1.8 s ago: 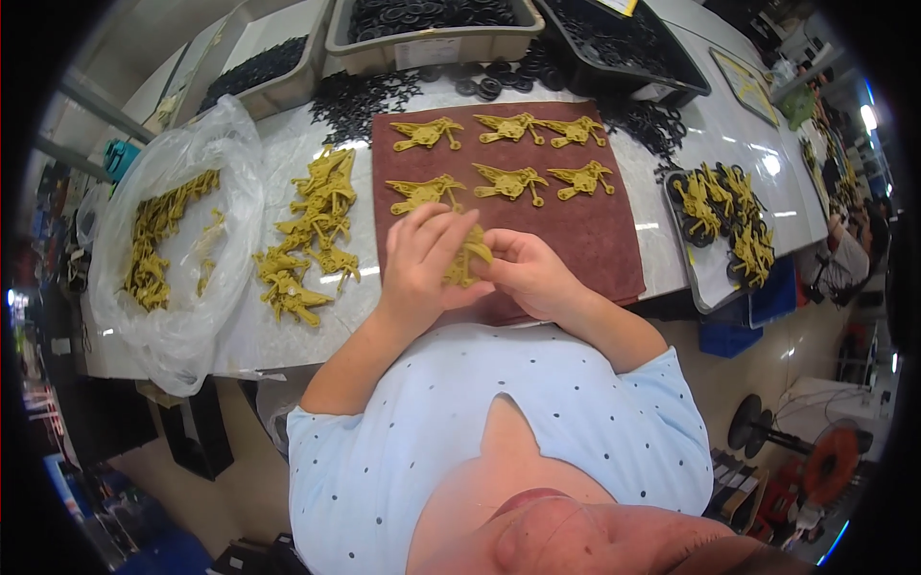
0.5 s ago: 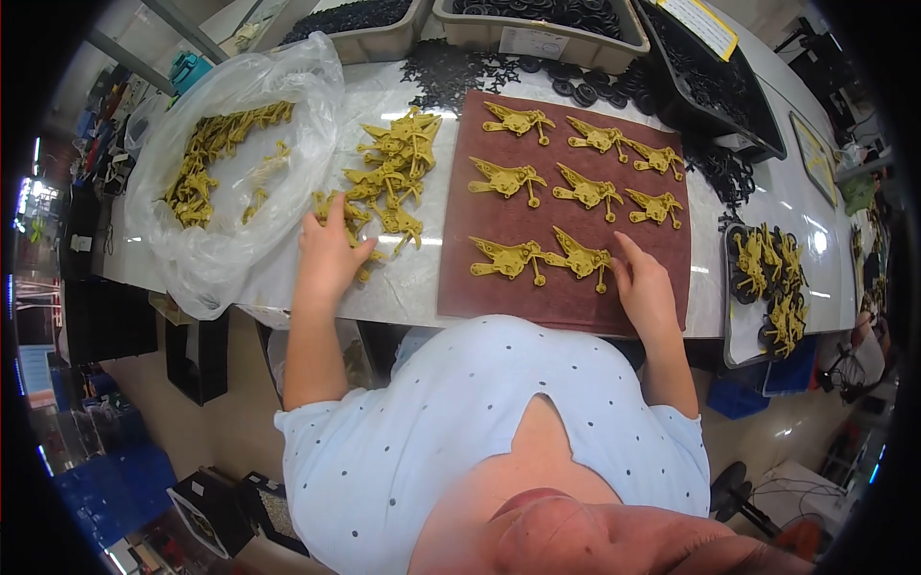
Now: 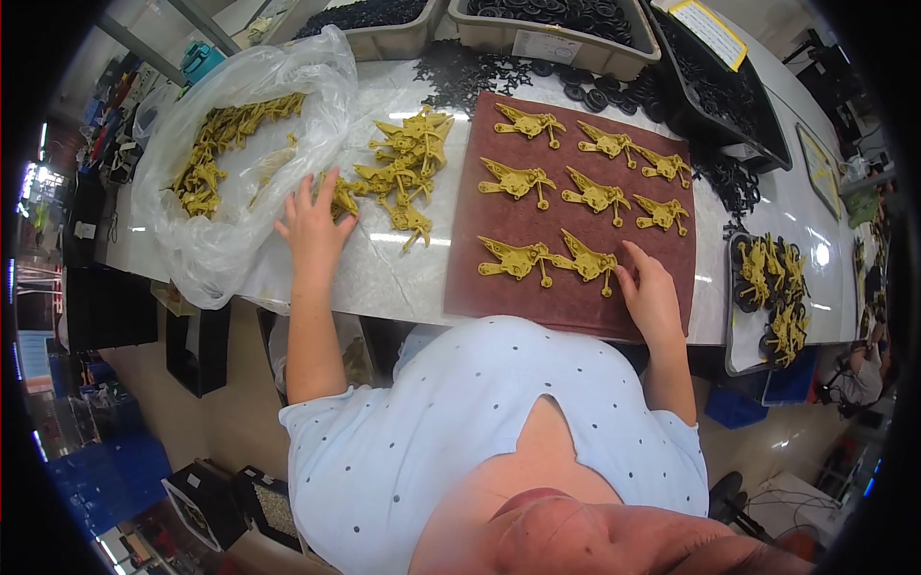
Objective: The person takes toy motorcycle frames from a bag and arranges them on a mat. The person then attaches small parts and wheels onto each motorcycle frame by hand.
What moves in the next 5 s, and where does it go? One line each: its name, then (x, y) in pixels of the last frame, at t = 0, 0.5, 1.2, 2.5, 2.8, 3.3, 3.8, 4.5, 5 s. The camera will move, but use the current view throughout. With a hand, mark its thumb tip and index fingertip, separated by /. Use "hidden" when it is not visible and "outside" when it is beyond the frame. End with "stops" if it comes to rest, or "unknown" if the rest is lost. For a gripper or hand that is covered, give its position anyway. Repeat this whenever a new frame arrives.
yellow toy motorcycle frame: (340, 198) (325, 174) (563, 267) (659, 280) stops
left hand: (346, 219)/(337, 174) (342, 189)/(333, 158) (528, 293)/(549, 265) (424, 175)/(419, 133) (428, 178)/(425, 134) (508, 272)/(526, 244) (335, 228)/(315, 207) (455, 209)/(462, 188) (537, 157)/(543, 121)
right hand: (621, 269)/(627, 243) (628, 252)/(635, 231) (584, 279)/(565, 272) (680, 283)/(674, 296) (683, 279)/(696, 281) (600, 285)/(592, 255) (598, 281)/(591, 253) (600, 285)/(589, 260) (676, 249)/(669, 226)

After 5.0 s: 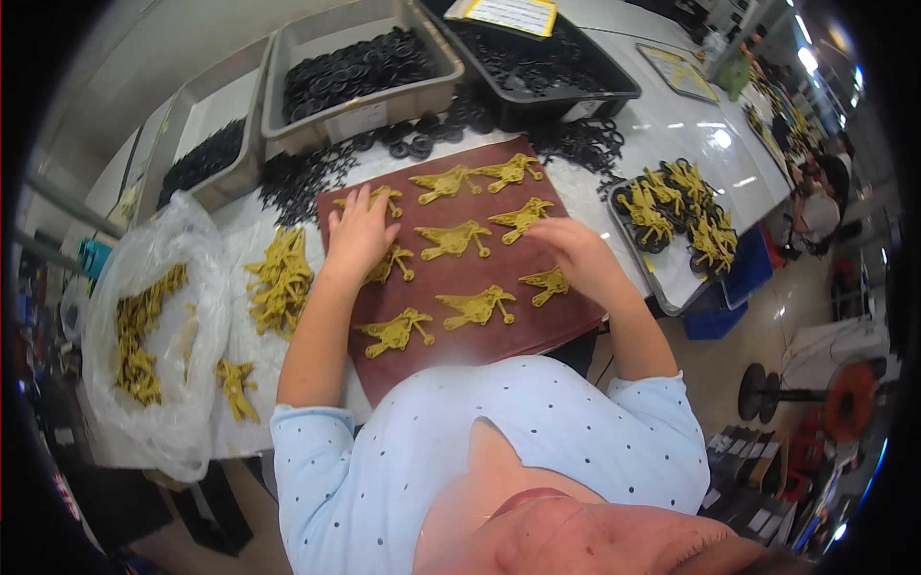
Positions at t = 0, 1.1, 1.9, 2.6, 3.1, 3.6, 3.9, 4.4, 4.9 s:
small black toy handlebar: hidden (575, 139) (554, 119) (524, 138) (525, 145) (524, 148) (518, 159) stops
left hand: (392, 229)/(383, 193) (503, 184)/(505, 180) (530, 184)/(528, 164) (518, 169)/(515, 155) (524, 202)/(520, 176) stops
right hand: (551, 245)/(533, 229) (574, 139)/(575, 131) (559, 115)/(553, 110) (534, 137)/(533, 130) (529, 156)/(529, 152) (533, 159)/(532, 155) (517, 156)/(526, 154) (515, 160)/(526, 159) (587, 145)/(585, 142)

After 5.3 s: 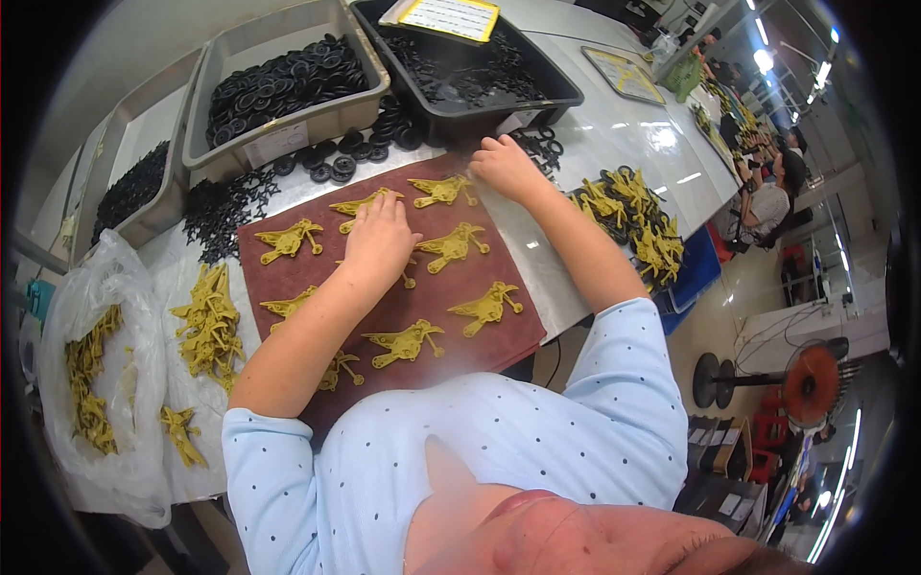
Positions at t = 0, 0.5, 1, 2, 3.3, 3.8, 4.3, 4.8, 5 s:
small black toy handlebar: (472, 160) (422, 148) (373, 183) stops
small black toy handlebar: hidden hidden hidden hidden (304, 197) (302, 213) (301, 220) stops
left hand: (414, 238)/(399, 202) (401, 244)/(384, 209) (400, 248)/(383, 210) (397, 247)/(382, 210) (325, 273)/(302, 242) (330, 271)/(306, 242) (325, 271)/(303, 245) stops
right hand: (485, 174)/(482, 173) (433, 151)/(430, 144) (381, 186)/(382, 181) (419, 149)/(408, 146) (320, 195)/(315, 192) (312, 212)/(311, 208) (310, 218)/(311, 214) (309, 230)/(313, 218) (309, 229)/(310, 217)

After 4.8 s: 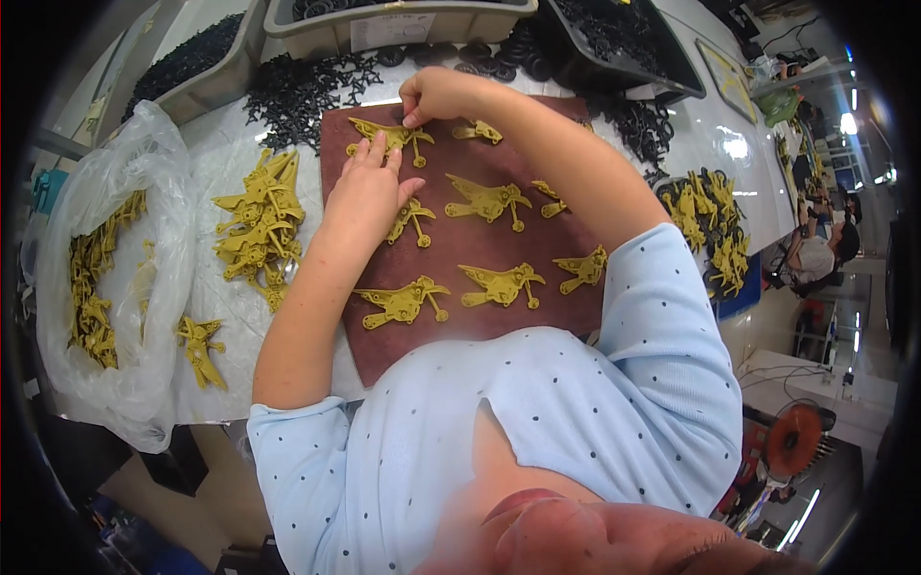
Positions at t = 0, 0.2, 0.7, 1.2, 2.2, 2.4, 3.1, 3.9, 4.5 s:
small black toy handlebar: hidden hidden hidden hidden hidden hidden (624, 167) (604, 173) (588, 178)
left hand: (416, 184)/(392, 150) (411, 180)/(389, 146) (410, 182)/(391, 148) (411, 181)/(392, 148) (410, 177)/(390, 145) (408, 174)/(383, 148) (467, 198)/(458, 156) (559, 214)/(569, 196) (556, 222)/(565, 201)
right hand: (403, 131)/(409, 119) (401, 131)/(405, 117) (388, 121)/(398, 117) (403, 122)/(407, 117) (393, 128)/(405, 107) (535, 97)/(534, 83) (633, 158)/(628, 152) (600, 171)/(594, 163) (575, 175)/(576, 172)

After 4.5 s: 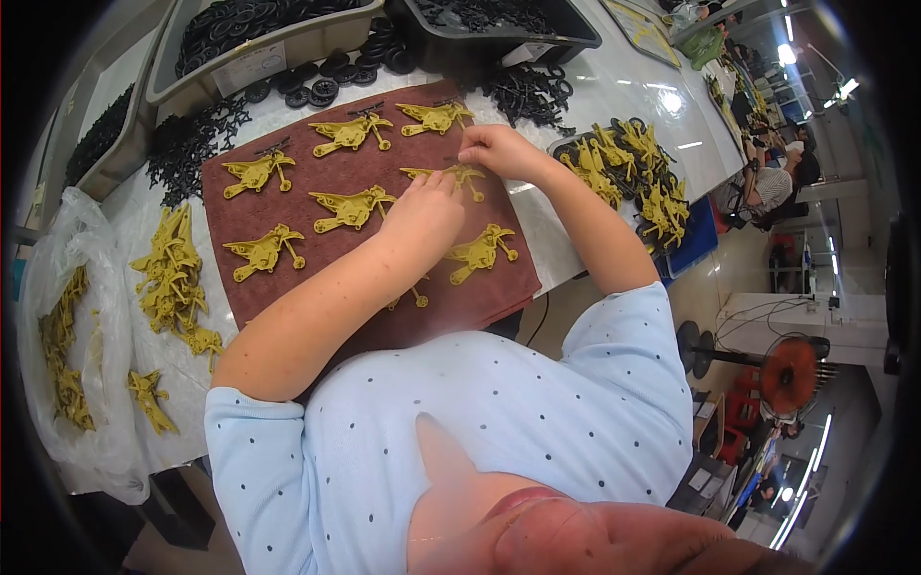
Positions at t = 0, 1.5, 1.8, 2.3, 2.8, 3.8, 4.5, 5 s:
small black toy handlebar: hidden hidden hidden (518, 142) (501, 118) (455, 131) (367, 177) (369, 180)
left hand: (443, 213)/(452, 189) (445, 216)/(463, 189) (426, 247)/(455, 219) (423, 258)/(445, 231) (370, 243)/(388, 209) (352, 254)/(355, 209) stops
right hand: (461, 160)/(463, 157) (543, 134)/(576, 124) (532, 160)/(561, 134) (521, 146)/(540, 130) (507, 129)/(497, 110) (461, 103)/(465, 110) (380, 177)/(373, 170) (380, 180)/(375, 175)

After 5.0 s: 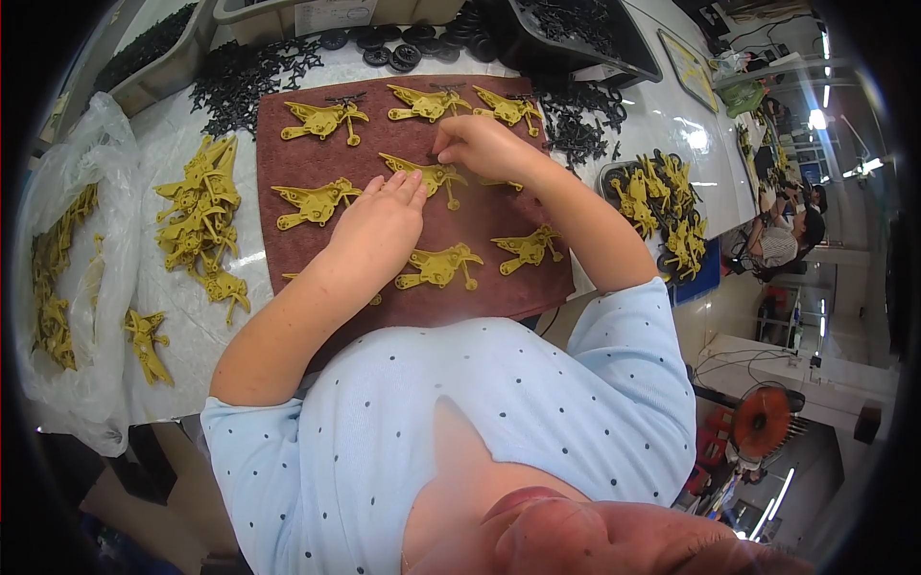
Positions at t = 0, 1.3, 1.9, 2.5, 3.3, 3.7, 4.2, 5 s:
small black toy handlebar: hidden (571, 177) (427, 136) (341, 173) (330, 169) stops
small black toy handlebar: hidden hidden hidden hidden hidden (574, 187) (541, 213) (531, 220)
left hand: (406, 220)/(419, 184) (403, 215)/(414, 175) (347, 254)/(334, 199) (360, 246)/(338, 201) (343, 240)/(327, 200) (464, 296)/(478, 258) (515, 268)/(526, 254) (513, 267)/(527, 246)
right hand: (444, 159)/(440, 152) (575, 171)/(585, 171) (436, 138)/(437, 130) (361, 167)/(354, 164) (536, 151)/(527, 142) (575, 198)/(581, 185) (550, 218)/(542, 210) (538, 224)/(538, 219)

